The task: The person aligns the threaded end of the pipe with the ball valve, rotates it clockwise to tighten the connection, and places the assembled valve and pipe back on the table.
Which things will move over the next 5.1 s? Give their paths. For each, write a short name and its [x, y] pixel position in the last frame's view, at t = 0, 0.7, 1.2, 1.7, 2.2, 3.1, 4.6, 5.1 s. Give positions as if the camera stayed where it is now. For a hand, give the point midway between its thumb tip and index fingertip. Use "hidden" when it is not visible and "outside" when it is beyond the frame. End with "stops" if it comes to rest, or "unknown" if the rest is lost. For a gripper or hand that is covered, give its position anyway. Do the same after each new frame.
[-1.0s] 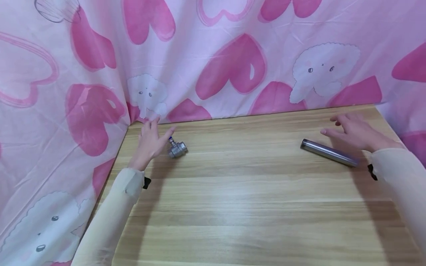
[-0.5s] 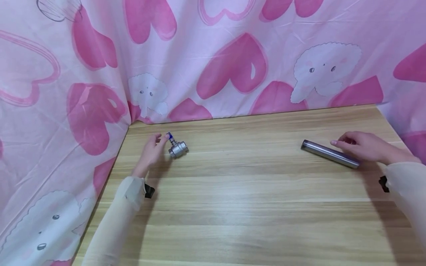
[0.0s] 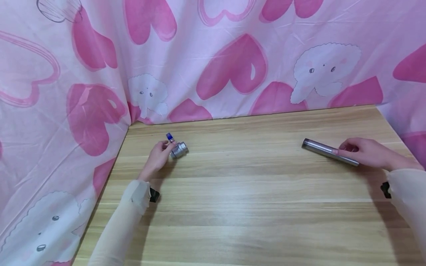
metal ball valve with blue handle: [178, 149] [177, 148] [177, 148] [177, 148] [177, 147] [178, 149] [177, 140] [180, 134]
threaded steel pipe: [331, 152] [330, 151] [330, 151] [330, 151] [330, 151] [333, 148] [319, 136] [315, 130]
left hand: [170, 141] [177, 148] [180, 150] [181, 148] [181, 150] [182, 152] [181, 141] [183, 135]
right hand: [340, 153] [340, 160] [341, 160] [342, 161] [343, 159] [344, 154] [333, 137] [332, 130]

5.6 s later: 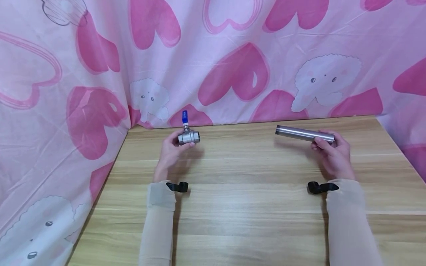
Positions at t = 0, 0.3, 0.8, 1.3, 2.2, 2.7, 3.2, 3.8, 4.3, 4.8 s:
metal ball valve with blue handle: [188, 136] [193, 135] [199, 135] [203, 134] [210, 133] [213, 133] [215, 134] stops
threaded steel pipe: [305, 134] [298, 132] [290, 130] [281, 130] [275, 133] [272, 133] [266, 135] [261, 135] [258, 136] [257, 137]
left hand: [190, 136] [193, 135] [199, 134] [204, 133] [211, 132] [215, 133] [217, 134] stops
right hand: [321, 135] [314, 132] [305, 131] [298, 132] [292, 134] [289, 134] [283, 136] [278, 137] [275, 138] [274, 138]

